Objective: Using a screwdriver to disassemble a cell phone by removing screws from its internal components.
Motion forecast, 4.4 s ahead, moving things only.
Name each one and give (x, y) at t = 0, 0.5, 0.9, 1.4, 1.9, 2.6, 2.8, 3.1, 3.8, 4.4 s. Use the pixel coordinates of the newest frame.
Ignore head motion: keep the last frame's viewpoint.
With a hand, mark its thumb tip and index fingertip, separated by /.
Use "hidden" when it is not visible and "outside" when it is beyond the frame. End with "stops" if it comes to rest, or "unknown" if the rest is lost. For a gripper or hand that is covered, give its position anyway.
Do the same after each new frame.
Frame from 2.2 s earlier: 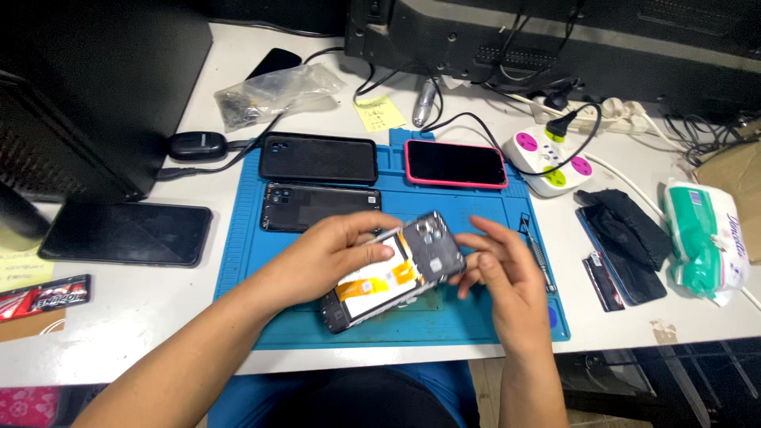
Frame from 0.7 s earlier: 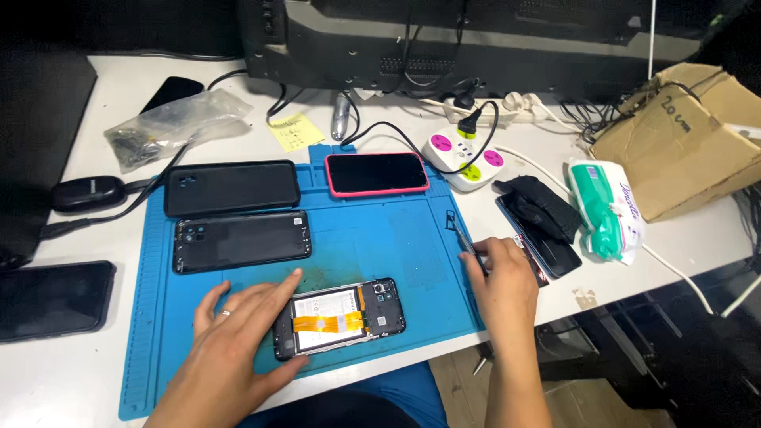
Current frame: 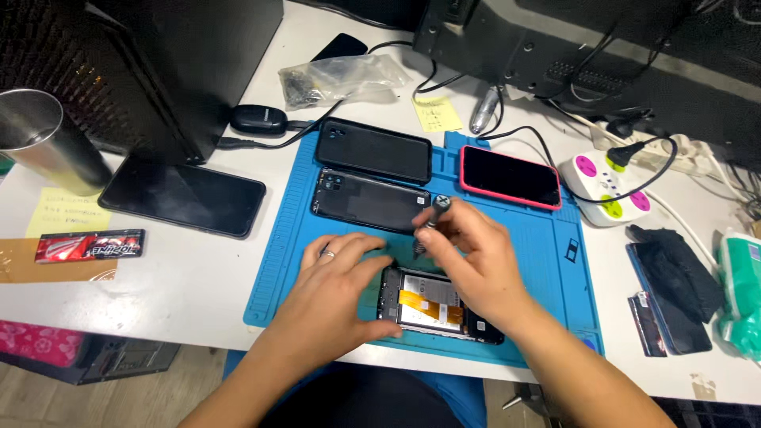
precision screwdriver: (428, 226) (424, 232) (425, 231) (418, 239) (406, 235) (415, 233) (409, 229) (409, 227) (410, 225) (419, 222)
left hand: (399, 338)/(389, 264) (397, 336)/(384, 267) (398, 338)/(385, 267) (395, 330)/(394, 279) (376, 334)/(397, 312) stops
right hand: (422, 232)/(416, 227) (424, 234)/(417, 225) (423, 233)/(417, 225) (413, 246)/(406, 234) (408, 239)/(386, 224) (413, 230)/(401, 220) (404, 241)/(396, 226) (416, 224)/(395, 222) (416, 229)/(398, 225) (398, 236)/(401, 227)

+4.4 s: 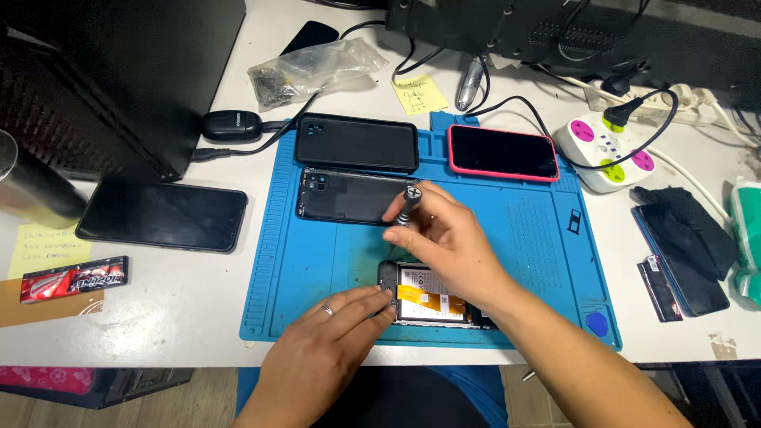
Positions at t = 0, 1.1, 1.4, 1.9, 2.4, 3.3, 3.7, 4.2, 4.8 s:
precision screwdriver: (403, 216) (451, 200) (456, 202) (430, 215) (419, 221) (414, 228) (411, 229) (413, 224) (420, 228)
left hand: (376, 333)/(395, 310) (384, 273)/(383, 268) (358, 249)/(355, 251) (371, 282)/(377, 255) (380, 303)/(377, 267) (391, 323)/(392, 302) stops
right hand: (384, 233)/(387, 223) (450, 212)/(450, 194) (455, 214)/(453, 193) (422, 226)/(422, 204) (414, 232)/(415, 214) (411, 239)/(406, 233) (412, 232)/(391, 223) (410, 230)/(408, 215) (405, 237)/(390, 227)

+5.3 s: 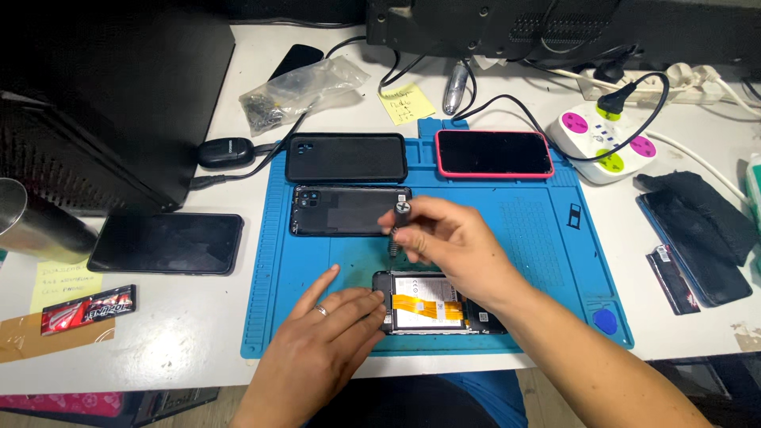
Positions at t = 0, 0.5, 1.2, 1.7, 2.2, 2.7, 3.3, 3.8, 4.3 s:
precision screwdriver: (397, 229) (397, 231) (408, 226) (405, 232) (406, 227) (407, 230) (403, 222) (402, 217) (427, 207)
left hand: (386, 334)/(384, 312) (386, 333)/(385, 312) (384, 333)/(383, 309) (383, 330)/(385, 312) (384, 330)/(386, 312) (384, 331)/(388, 312) (384, 330)/(388, 314) (370, 301)/(375, 287) (340, 259)/(340, 259)
right hand: (394, 237)/(391, 228) (397, 230)/(392, 223) (398, 233)/(403, 225) (387, 247)/(390, 233) (395, 236)/(396, 231) (397, 238)/(395, 233) (399, 209)/(399, 214) (404, 201)/(402, 203) (433, 191)/(426, 193)

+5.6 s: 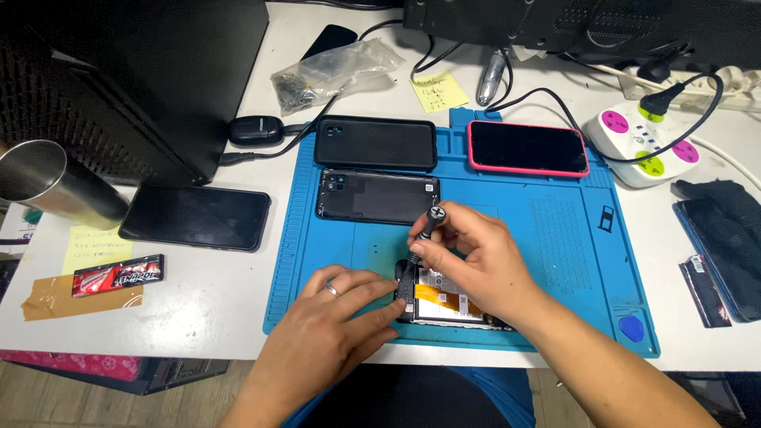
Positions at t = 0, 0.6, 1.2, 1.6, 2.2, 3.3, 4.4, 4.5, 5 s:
precision screwdriver: (426, 237) (416, 255) (424, 241) (421, 240) (417, 244) (421, 241) (419, 219) stops
left hand: (398, 330)/(403, 304) (398, 331)/(402, 306) (396, 329)/(404, 306) (396, 329)/(404, 306) (398, 329)/(404, 307) (397, 328)/(405, 308) (397, 329)/(404, 305) (396, 330)/(402, 303) (394, 304)/(381, 247)
right hand: (412, 246)/(413, 239) (421, 258)/(398, 259) (413, 249)/(410, 248) (410, 250)/(404, 249) (405, 253)/(398, 258) (401, 255)/(397, 251) (416, 229)/(412, 214) (414, 227)/(411, 214) (413, 222)/(410, 210)

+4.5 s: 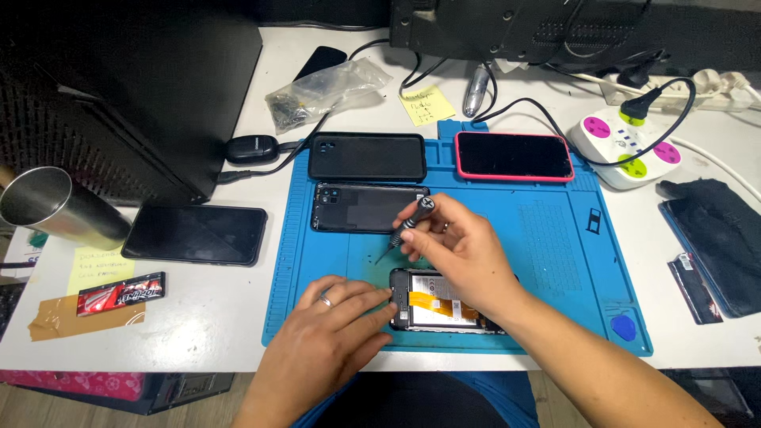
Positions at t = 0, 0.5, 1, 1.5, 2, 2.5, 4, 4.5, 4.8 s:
left hand: (391, 337)/(395, 311) (389, 312)/(374, 257) (389, 313)/(380, 263) (385, 311)/(372, 266) (366, 284)/(375, 259) (363, 285)/(373, 262) (367, 288)/(379, 266) (365, 285)/(374, 252) (364, 285)/(371, 259)
right hand: (404, 236)/(401, 224) (403, 231)/(400, 219) (406, 229)/(404, 219) (408, 227)/(405, 217) (403, 238)/(399, 226) (408, 232)/(404, 220) (416, 225)/(416, 215) stops

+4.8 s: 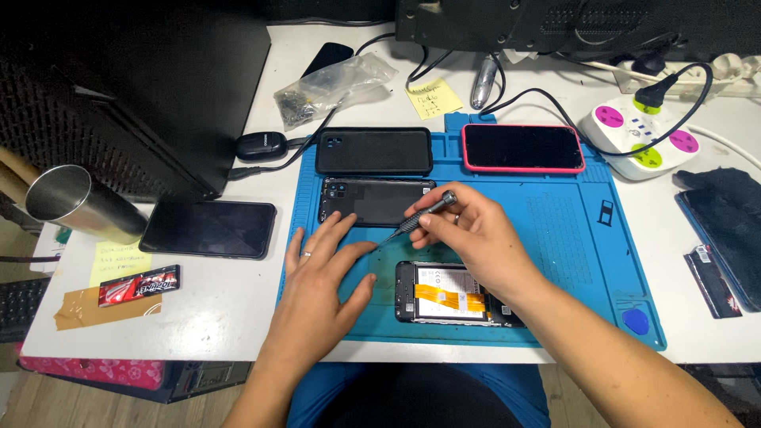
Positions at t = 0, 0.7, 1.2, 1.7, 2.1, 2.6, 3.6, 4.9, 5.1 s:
precision screwdriver: (414, 221) (418, 221) (432, 212) (439, 223) (434, 239) (433, 240) stops
left hand: (370, 277)/(377, 252) (366, 252)/(373, 247) (369, 271)/(378, 269) (391, 312)/(395, 299) (408, 341)/(409, 314) stops
right hand: (420, 220)/(417, 208) (425, 218)/(420, 202) (437, 210)/(436, 198) (437, 225)/(433, 218) (428, 242)/(432, 240) (426, 244)/(433, 243) (423, 251)/(426, 239) (423, 253)/(408, 234) (416, 259)/(419, 240)

